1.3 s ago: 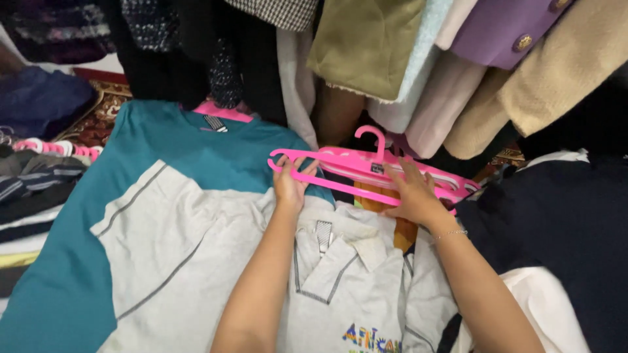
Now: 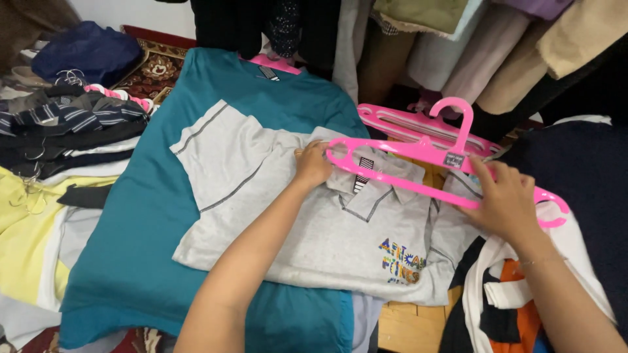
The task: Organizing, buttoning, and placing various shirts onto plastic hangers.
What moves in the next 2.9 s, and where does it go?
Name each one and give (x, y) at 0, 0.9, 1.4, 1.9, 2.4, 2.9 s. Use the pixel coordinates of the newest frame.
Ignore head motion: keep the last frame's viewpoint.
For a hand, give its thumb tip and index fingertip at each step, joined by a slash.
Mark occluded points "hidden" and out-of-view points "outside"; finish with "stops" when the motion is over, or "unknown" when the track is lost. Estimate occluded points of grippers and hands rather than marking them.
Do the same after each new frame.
pink plastic hanger: (446, 169) (383, 165) (363, 178) stops
light grey polo shirt with colorful print: (319, 221) (310, 206) (306, 213) stops
left hand: (324, 164)/(332, 148) (377, 161)/(366, 129) (262, 185)/(269, 166) (100, 253)/(95, 239) (78, 258)/(75, 250) (344, 187)/(345, 167)
right hand: (455, 207)/(472, 157) (362, 205)/(380, 156) (359, 211)/(367, 174) (360, 215)/(366, 182) (360, 216)/(368, 185) (361, 215)/(382, 203)

